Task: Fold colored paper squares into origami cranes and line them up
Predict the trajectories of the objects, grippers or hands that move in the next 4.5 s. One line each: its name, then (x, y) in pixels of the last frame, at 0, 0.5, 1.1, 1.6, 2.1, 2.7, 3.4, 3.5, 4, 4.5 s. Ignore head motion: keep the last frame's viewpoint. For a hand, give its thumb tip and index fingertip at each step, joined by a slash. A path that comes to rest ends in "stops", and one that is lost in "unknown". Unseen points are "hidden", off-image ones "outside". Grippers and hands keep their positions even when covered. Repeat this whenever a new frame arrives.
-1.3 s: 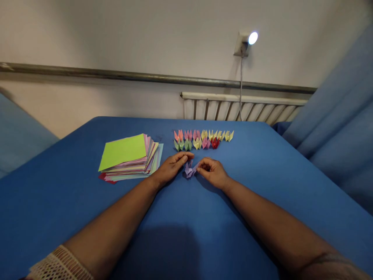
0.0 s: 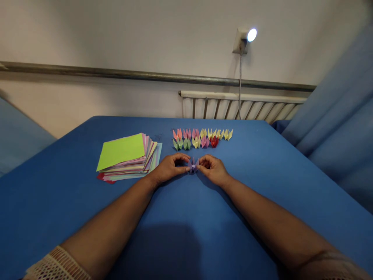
purple origami crane: (194, 166) (190, 174) (188, 175) (192, 170) (197, 163) (222, 141) stops
left hand: (191, 170)/(190, 165) (191, 165)/(192, 164) (191, 164)/(188, 166) (188, 157)/(191, 157) stops
right hand: (197, 166)/(199, 166) (195, 170)/(197, 171) (194, 170)/(195, 172) (198, 168)/(198, 169) (204, 159)/(204, 161) (224, 138)/(226, 139) stops

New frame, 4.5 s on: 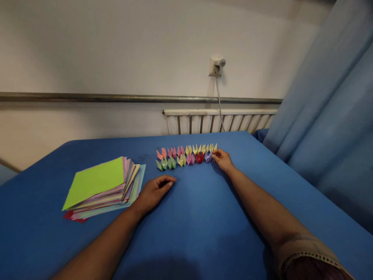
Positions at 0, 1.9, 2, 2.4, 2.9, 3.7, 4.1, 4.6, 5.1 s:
lime green paper square: (97, 180) (97, 180) (97, 180) (98, 179) (158, 201) (172, 200) (179, 200) (176, 196) (178, 201)
left hand: (175, 183)/(176, 182) (116, 193)/(111, 186) (114, 193)/(109, 185) (101, 188)/(101, 191) (144, 204)/(152, 203) (154, 202)/(162, 195) (167, 207)/(169, 206) (167, 203)/(164, 204) (165, 204)/(156, 209)
right hand: (211, 155)/(212, 154) (176, 206)/(173, 205) (176, 206)/(173, 205) (176, 209)/(172, 208) (193, 177)/(178, 190) (186, 185)/(189, 185) (203, 204)/(191, 191) (197, 190)/(202, 196) (197, 197)/(204, 199)

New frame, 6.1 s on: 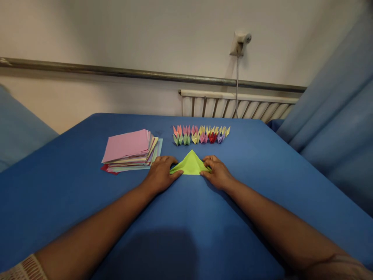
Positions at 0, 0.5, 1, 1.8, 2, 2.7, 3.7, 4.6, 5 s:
lime green paper square: (192, 164) (195, 163) (197, 165) (196, 170) (196, 172) (193, 172) (186, 164) (187, 164) (189, 163)
left hand: (182, 171)/(178, 164) (184, 172)/(181, 172) (182, 169)/(180, 165) (186, 170)/(184, 172) (185, 171)/(182, 173) (185, 169)/(182, 171) (198, 200)/(197, 174) (195, 200)/(192, 175) (192, 194)/(192, 172)
right hand: (202, 173)/(203, 169) (201, 172)/(203, 157) (203, 168)/(208, 171) (201, 172)/(212, 176) (201, 173)/(212, 178) (199, 174)/(203, 177) (191, 187)/(185, 176) (199, 184)/(196, 176) (206, 171)/(205, 164)

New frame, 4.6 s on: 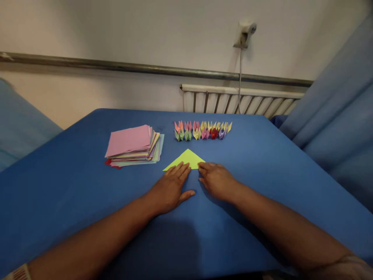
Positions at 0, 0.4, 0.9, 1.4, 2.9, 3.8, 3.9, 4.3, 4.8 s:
lime green paper square: (188, 159) (190, 158) (183, 157) (191, 158) (193, 156) (201, 163) (202, 163) (202, 163) (200, 160)
left hand: (195, 194)/(193, 170) (193, 188)/(193, 167) (206, 175)/(202, 157) (196, 170)/(191, 155) (182, 161)/(188, 161) (183, 168)/(183, 165) (186, 171)/(190, 160) (193, 173)/(198, 170) (187, 168)/(190, 167)
right hand: (200, 178)/(197, 171) (206, 166)/(206, 159) (190, 184)/(187, 161) (188, 184)/(189, 163) (203, 162)/(201, 160) (213, 156)/(208, 153) (213, 156)/(207, 153) (212, 156)/(207, 153) (219, 163)/(207, 158)

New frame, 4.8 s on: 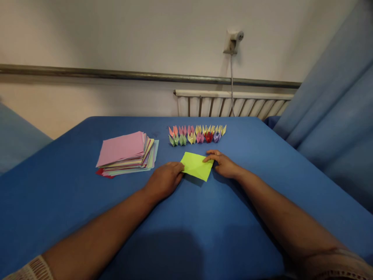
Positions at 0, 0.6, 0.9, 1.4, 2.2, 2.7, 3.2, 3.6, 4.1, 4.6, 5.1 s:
lime green paper square: (196, 166) (191, 162) (190, 160) (188, 161) (187, 157) (193, 161) stops
left hand: (182, 175)/(186, 173) (180, 168)/(177, 167) (182, 171)/(188, 162) (202, 203)/(195, 172) (208, 177)/(201, 158) (196, 177)/(188, 158) (196, 179)/(191, 160) (196, 178)/(188, 158) (196, 178)/(189, 158) (202, 196)/(195, 171) (185, 185)/(169, 186)
right hand: (215, 167)/(203, 163) (206, 163)/(207, 158) (189, 185)/(187, 166) (190, 187)/(186, 170) (191, 185)/(189, 164) (193, 179)/(202, 159) (192, 174)/(192, 159) (200, 164)/(207, 150) (188, 169)/(191, 155) (197, 165)/(200, 152) (212, 159)/(207, 149)

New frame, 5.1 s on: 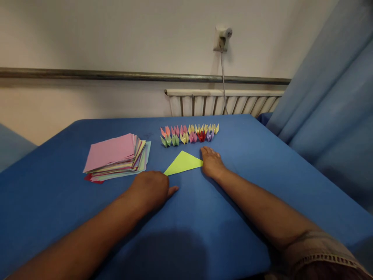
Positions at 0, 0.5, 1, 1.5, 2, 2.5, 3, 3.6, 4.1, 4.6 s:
lime green paper square: (184, 163) (187, 160) (182, 152) (184, 158) (185, 163) (188, 160) (184, 169) (185, 167) (180, 168) (185, 164)
left hand: (178, 187)/(161, 189) (182, 169)/(178, 151) (179, 160)/(175, 152) (176, 160)/(166, 146) (173, 162)/(172, 149) (182, 174)/(182, 153) (173, 179)/(176, 176) (173, 174)/(175, 172) (172, 174)/(170, 159) (193, 192)/(190, 165)
right hand: (206, 159)/(200, 149) (207, 157)/(200, 151) (208, 141)/(200, 140) (197, 155)/(199, 143) (201, 160)/(194, 159) (200, 163)/(199, 156) (198, 174)/(196, 170) (196, 173)/(194, 170) (188, 183)/(181, 167) (184, 188)/(180, 170)

